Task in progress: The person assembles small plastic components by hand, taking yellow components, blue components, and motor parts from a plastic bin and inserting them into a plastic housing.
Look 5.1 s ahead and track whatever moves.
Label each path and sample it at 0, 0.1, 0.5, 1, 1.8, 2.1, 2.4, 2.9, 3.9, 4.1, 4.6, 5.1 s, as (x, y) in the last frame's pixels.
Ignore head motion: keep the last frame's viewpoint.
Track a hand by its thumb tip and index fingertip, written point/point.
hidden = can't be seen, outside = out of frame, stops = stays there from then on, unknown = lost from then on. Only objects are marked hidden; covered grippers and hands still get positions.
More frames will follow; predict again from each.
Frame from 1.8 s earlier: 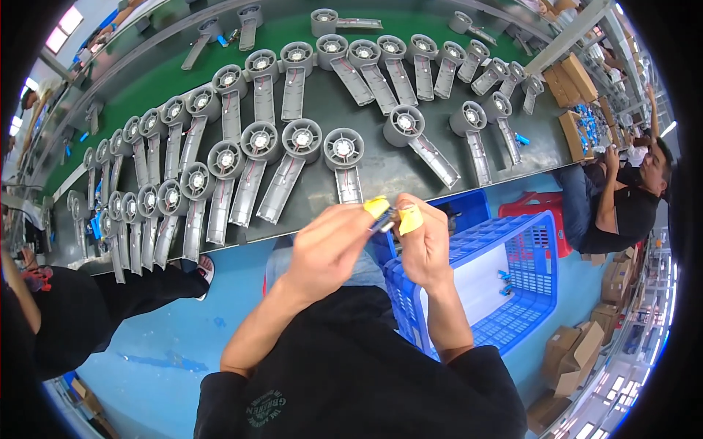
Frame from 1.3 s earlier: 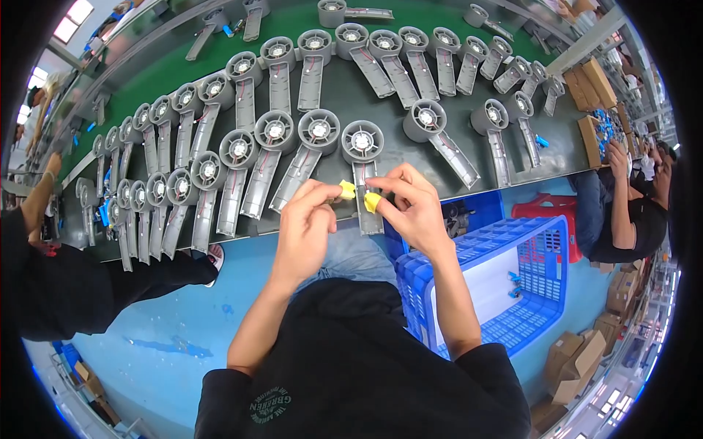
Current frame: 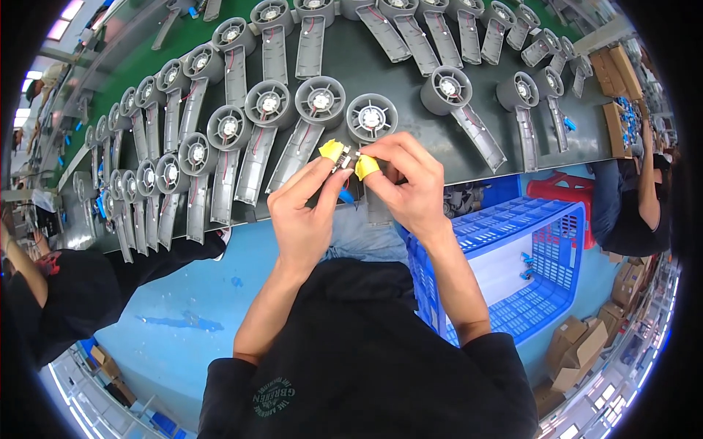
gray fan housing: (373, 137) (373, 137) (373, 137) (373, 137) (373, 137) (373, 137) (373, 137) (373, 137) (373, 137) (373, 137) (373, 137) (361, 13)
blue battery with wired circuit board: (346, 176) (347, 175) (352, 172) (353, 172) (350, 177) (350, 176) (350, 178) (356, 183) (353, 188) (351, 189) (352, 184) (279, 67)
left hand: (343, 174)/(336, 155) (346, 174)/(338, 155) (350, 175)/(347, 158) (349, 174)/(347, 158) (350, 174)/(353, 158) (352, 174)/(355, 161) (352, 174)/(359, 158) (351, 174)/(359, 157) (353, 178)/(358, 161) (352, 177)/(359, 161) (350, 173)/(359, 157) (295, 21)/(314, 15)
right hand: (370, 166)/(364, 150) (370, 168)/(365, 150) (375, 166)/(370, 148) (374, 167)/(375, 151) (375, 167)/(377, 153) (378, 167)/(377, 151) (378, 167)/(378, 150) (379, 167)/(379, 152) (383, 169)/(382, 155) (382, 168)/(381, 155) (394, 169)/(392, 149) (398, 61)/(394, 53)

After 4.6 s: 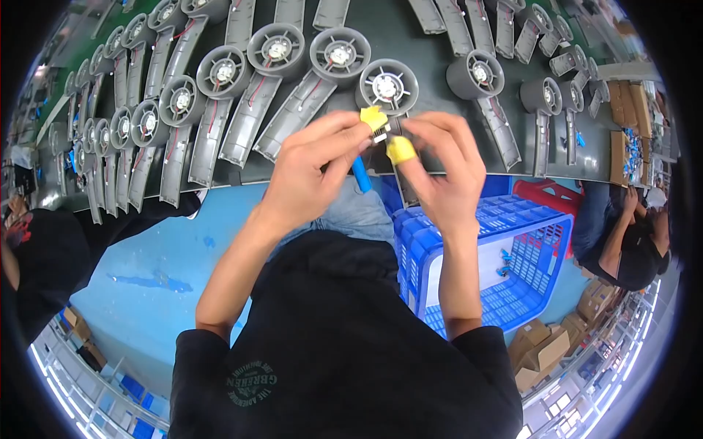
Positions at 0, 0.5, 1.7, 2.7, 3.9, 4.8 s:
gray fan housing: (391, 112) outside outside stops
blue battery with wired circuit board: (366, 159) (354, 34) (127, 6) stops
gray fan housing: hidden outside outside (449, 115) (414, 111) (414, 111)
blue battery with wired circuit board: (580, 138) (580, 138) (587, 141) (545, 152) (362, 137) (378, 152)
left hand: (357, 144)/(370, 128) outside unknown
right hand: (406, 148)/(410, 126) (439, 32)/(432, 23) (594, 155)/(593, 146) (567, 163)/(562, 129) (402, 146)/(403, 128) (402, 142)/(405, 124)

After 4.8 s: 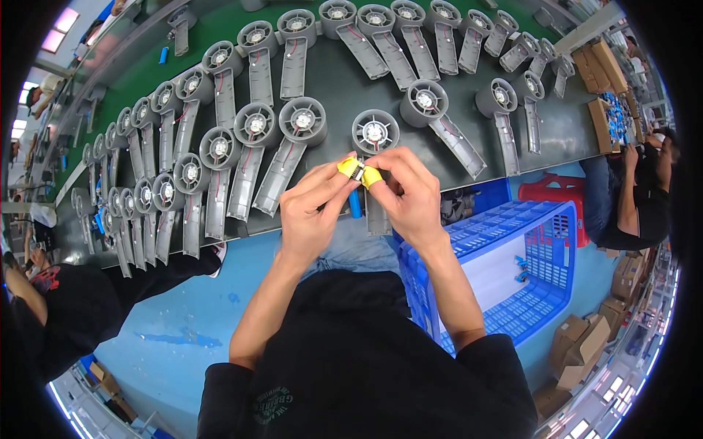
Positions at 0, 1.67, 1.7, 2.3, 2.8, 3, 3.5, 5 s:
gray fan housing: (376, 151) (376, 151) (376, 151) (376, 151) (376, 151) (379, 153) outside (210, 6)
blue battery with wired circuit board: (356, 191) (361, 194) (361, 194) (363, 195) (361, 188) (358, 187) (277, 15) (196, 31)
left hand: (353, 185)/(353, 164) (348, 182)/(351, 167) (349, 182)/(352, 168) (349, 187)/(355, 171) (345, 175)/(349, 160) (342, 173)/(348, 158) outside (363, 169)/(359, 174)
right hand: (373, 178)/(371, 163) (376, 179)/(374, 163) (376, 179)/(374, 163) (375, 181)/(374, 164) (385, 176)/(382, 155) (388, 201)/(391, 179) outside (597, 140)/(606, 145)

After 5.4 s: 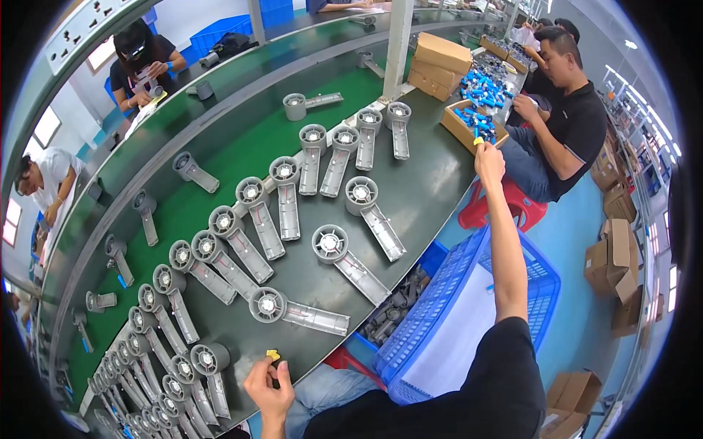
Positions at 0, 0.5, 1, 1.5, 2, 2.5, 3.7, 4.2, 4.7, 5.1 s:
small open cardboard box: (473, 126) (463, 166) (457, 174) (425, 191) (429, 184) (479, 117) (431, 174) stops
heap of blue batteries with boards: (476, 122) (464, 160) (455, 167) (390, 199) (398, 207) stops
gray fan housing: (146, 215) (146, 215) (146, 215) (146, 215) (146, 215) (146, 215) (146, 215) (108, 253) (244, 354) (257, 338)
blue battery with wired circuit board: hidden hidden hidden hidden hidden hidden (416, 133) (410, 142) (315, 365) (308, 381)
left hand: (280, 363)/(274, 362) (280, 357)/(275, 358) (279, 353)/(278, 356) (281, 355)/(279, 357) (281, 355)/(281, 358) (282, 354)/(281, 357) (110, 284)/(111, 288) (116, 258)/(101, 254) (270, 394)/(242, 372) (276, 397)/(254, 383)
right hand: (481, 141)/(482, 147) (488, 171)/(490, 173) (470, 185)/(487, 177) (419, 218)/(448, 197) (445, 215)/(465, 188) (497, 124)/(484, 126) (419, 117)/(416, 105) (423, 114)/(405, 98) (320, 345)/(297, 322) (314, 381)/(298, 363)

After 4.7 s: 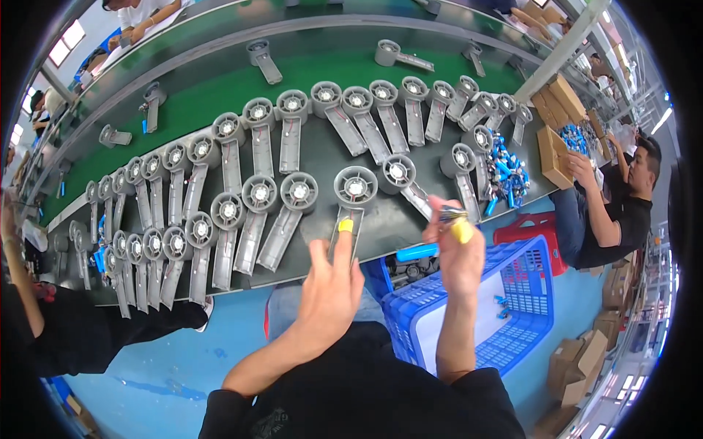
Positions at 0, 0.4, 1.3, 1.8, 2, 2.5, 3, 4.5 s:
blue battery with wired circuit board: (428, 241) (397, 261) (297, 246) (293, 244) (293, 241) (335, 214) (333, 221) (337, 239)
left hand: (350, 260)/(343, 223) (356, 265)/(344, 240) (355, 223)/(350, 219) (354, 224)/(351, 216) (355, 222)/(350, 218) (337, 224)/(337, 208) (335, 223)/(336, 213) (340, 233)/(340, 215)
right hand: (458, 218)/(431, 198) (405, 262)/(399, 239) (377, 237)/(373, 218) (362, 229)/(362, 216) (362, 230)/(361, 217) (363, 221)/(361, 209) (358, 229)/(360, 216) (356, 227)/(354, 215)

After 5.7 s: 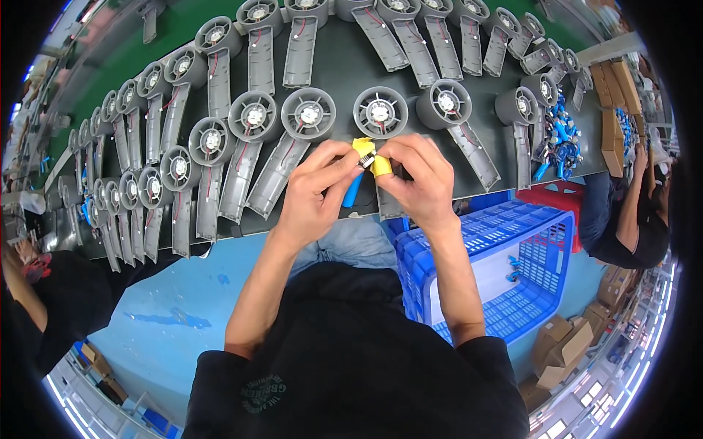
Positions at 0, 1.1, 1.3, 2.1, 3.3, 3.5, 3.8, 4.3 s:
gray fan housing: (382, 134) outside outside hidden (132, 4) stops
blue battery with wired circuit board: (356, 182) (168, 8) (169, 14) hidden (109, 44) stops
gray fan housing: outside outside outside outside (393, 164) stops
blue battery with wired circuit board: hidden hidden hidden (549, 165) (567, 130) (481, 171) (339, 198) (369, 180)
left hand: (356, 171)/(361, 153) outside outside outside (393, 159)/(405, 116) (439, 192)/(469, 148) (361, 186)/(362, 157) (370, 183)/(370, 172)
right hand: (382, 164)/(386, 152) outside outside (561, 140)/(561, 129) (583, 147)/(575, 126) (502, 177)/(496, 154) (437, 190)/(427, 173) (386, 185)/(385, 167)

